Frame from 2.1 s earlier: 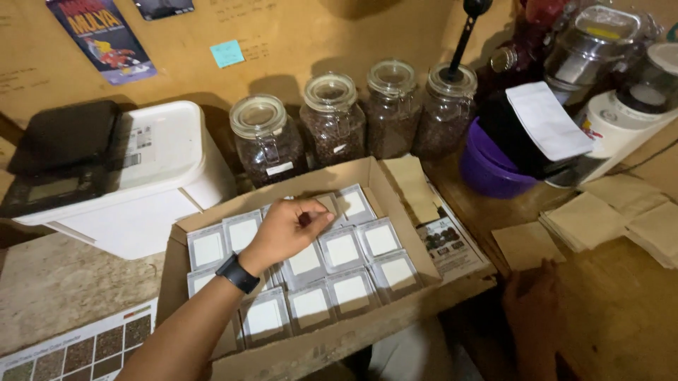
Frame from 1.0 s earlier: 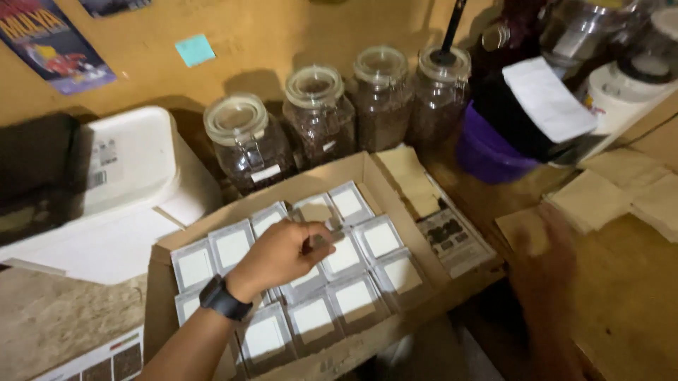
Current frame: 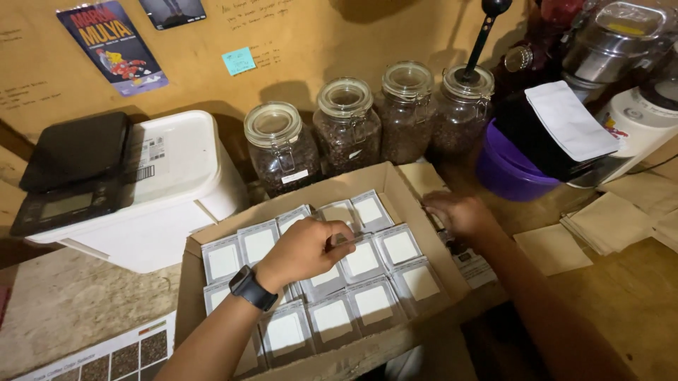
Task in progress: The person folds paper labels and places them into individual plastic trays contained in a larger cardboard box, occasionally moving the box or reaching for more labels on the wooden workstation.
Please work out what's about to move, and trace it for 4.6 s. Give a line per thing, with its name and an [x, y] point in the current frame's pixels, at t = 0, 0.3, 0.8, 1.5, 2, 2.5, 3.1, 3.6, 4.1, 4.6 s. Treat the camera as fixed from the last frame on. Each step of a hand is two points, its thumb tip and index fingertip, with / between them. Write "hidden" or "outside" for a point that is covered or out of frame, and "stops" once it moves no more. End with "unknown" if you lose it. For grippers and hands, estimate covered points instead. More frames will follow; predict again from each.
brown kraft paper pouch: [427, 190] [428, 192] [391, 178] [343, 190] [334, 206] [326, 217] [327, 216] [320, 221] [319, 210] [317, 204]
left hand: [350, 247]/[353, 242] [349, 246]/[351, 240] [342, 209]/[344, 201] [318, 192]/[319, 197] [321, 201]/[321, 209] [342, 219]/[345, 230] [349, 228]/[349, 235] [349, 232]/[351, 232] [343, 220]/[342, 224] [351, 220]/[348, 223]
right hand: [430, 206]/[424, 206] [439, 199]/[432, 198] [435, 167]/[430, 165] [378, 176]/[387, 169] [360, 203]/[361, 195] [338, 242]/[345, 233] [344, 240]/[349, 238] [346, 234]/[349, 240] [359, 219]/[351, 227] [355, 209]/[348, 201]

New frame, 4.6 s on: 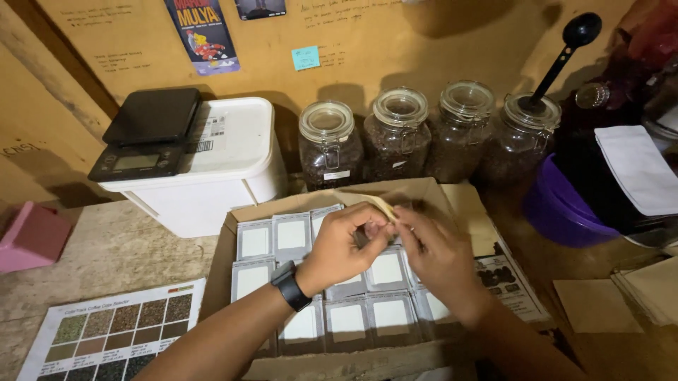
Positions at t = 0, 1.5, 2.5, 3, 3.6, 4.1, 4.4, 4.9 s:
brown kraft paper pouch: [373, 203] [332, 206] [342, 213] [347, 219] [354, 221] [358, 222] [364, 216] [338, 185]
left hand: [391, 228]/[387, 230] [321, 184]/[324, 168] [340, 200]/[336, 170] [347, 206]/[345, 177] [361, 214]/[351, 178] [366, 217]/[351, 179] [373, 225]/[349, 169] [333, 177]/[311, 150]
right hand: [397, 217]/[393, 209] [373, 254]/[359, 233] [362, 269]/[364, 248] [362, 270]/[369, 258] [362, 272]/[377, 262] [360, 273]/[383, 273] [363, 269]/[378, 258] [395, 236]/[383, 222]

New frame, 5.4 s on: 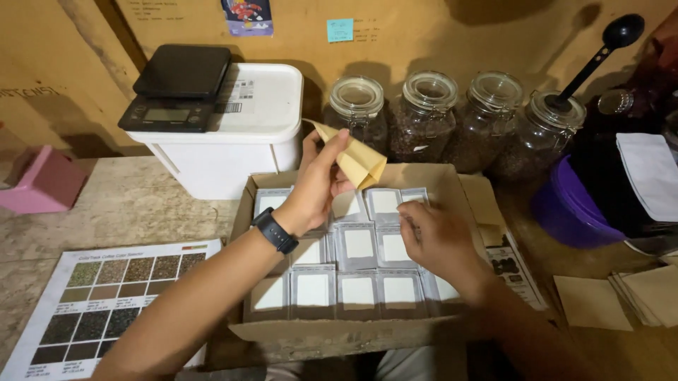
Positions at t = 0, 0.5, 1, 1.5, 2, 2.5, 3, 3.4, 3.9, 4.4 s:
brown kraft paper pouch: [352, 157] [336, 164] [335, 165] [331, 163] [332, 169] [364, 207] [362, 220] [356, 218] [354, 216] [351, 187]
white square filter sachet: [382, 204] [382, 204] [386, 205] [394, 189] [390, 208] [409, 192] [400, 196] [394, 197] [395, 188] [420, 191]
left hand: [343, 134]/[330, 133] [320, 144]/[326, 141] [319, 146]/[323, 139] [318, 144]/[311, 132] [328, 155]/[323, 136] [369, 216]/[393, 183] [369, 230]/[387, 191] [362, 230]/[379, 183] [360, 229]/[376, 180] [355, 204]/[360, 156]
right hand: [402, 219]/[399, 213] [386, 207]/[387, 186] [385, 214]/[391, 193] [406, 179]/[408, 175] [401, 197]/[406, 190] [418, 181]/[426, 184] [422, 185]/[419, 191] [423, 187]/[419, 192] [402, 204]/[402, 202] [434, 178]/[428, 178]

